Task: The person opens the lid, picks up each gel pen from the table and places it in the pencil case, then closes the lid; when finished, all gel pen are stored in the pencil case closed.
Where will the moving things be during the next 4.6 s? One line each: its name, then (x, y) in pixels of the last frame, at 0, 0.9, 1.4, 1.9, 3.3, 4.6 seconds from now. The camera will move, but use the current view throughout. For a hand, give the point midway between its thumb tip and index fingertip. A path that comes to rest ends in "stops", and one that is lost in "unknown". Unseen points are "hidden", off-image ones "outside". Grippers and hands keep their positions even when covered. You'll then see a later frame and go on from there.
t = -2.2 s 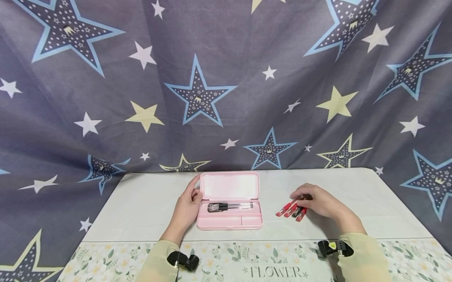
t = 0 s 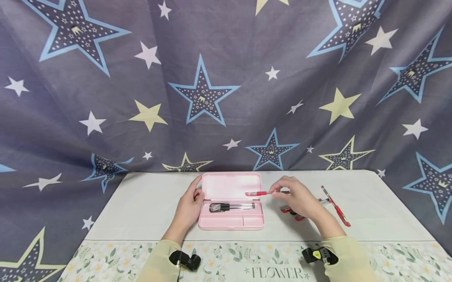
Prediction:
red gel pen: (268, 193) (234, 204) (232, 211) stops
red gel pen: (290, 208) (290, 208) (290, 208) (290, 208) (290, 208) (299, 203)
right hand: (266, 193) (235, 204) (230, 210) (231, 210) (273, 194) (295, 200)

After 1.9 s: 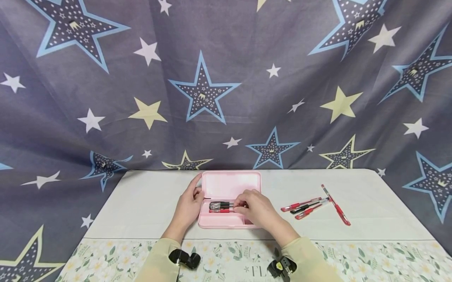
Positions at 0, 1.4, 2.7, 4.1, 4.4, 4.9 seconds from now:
red gel pen: (302, 204) (302, 204) (300, 202) (298, 199) (291, 195) (272, 192)
right hand: (231, 208) (273, 193) (295, 199) (296, 200) (291, 196) (275, 193)

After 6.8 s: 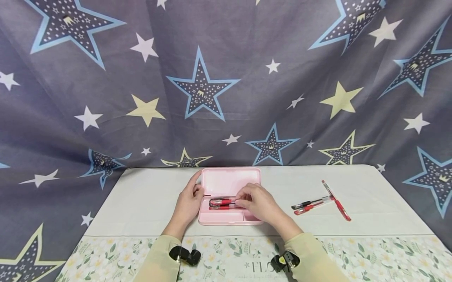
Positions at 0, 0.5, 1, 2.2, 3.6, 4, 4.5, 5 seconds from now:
right hand: (232, 201) (231, 203) (231, 203) (231, 203) (232, 202) (240, 198) (254, 195) (267, 193)

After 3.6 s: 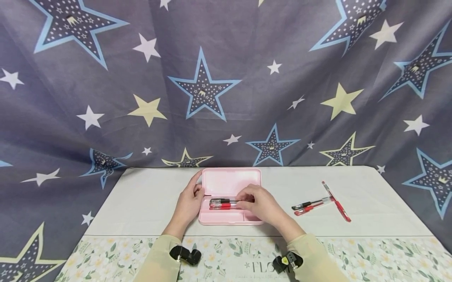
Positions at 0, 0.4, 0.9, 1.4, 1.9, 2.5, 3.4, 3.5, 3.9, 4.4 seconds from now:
right hand: (233, 202) (241, 198) (254, 196) (268, 194) (280, 190) (292, 191) (306, 199) (306, 200) stops

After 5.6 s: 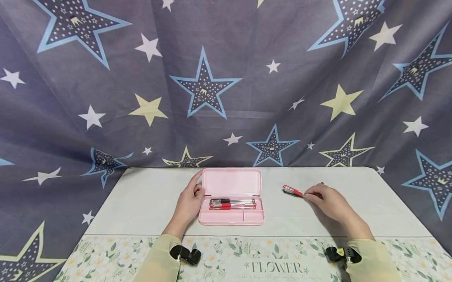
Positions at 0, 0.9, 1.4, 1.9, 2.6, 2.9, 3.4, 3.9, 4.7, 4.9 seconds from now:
red gel pen: (303, 195) (302, 193) (296, 186) (287, 184) (270, 184) (262, 184) (249, 189) (237, 196) (233, 200) (233, 200)
right hand: (299, 196) (299, 193) (294, 186) (285, 184) (268, 183) (260, 184) (246, 187) (234, 194) (230, 200) (230, 200)

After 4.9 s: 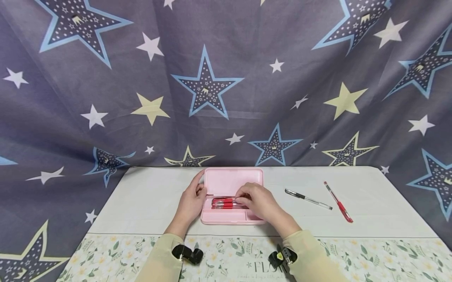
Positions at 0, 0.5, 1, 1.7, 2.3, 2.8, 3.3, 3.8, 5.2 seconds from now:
right hand: (232, 200) (232, 200) (240, 197) (260, 192) (283, 189) (296, 188) (299, 192) (299, 196) (298, 196)

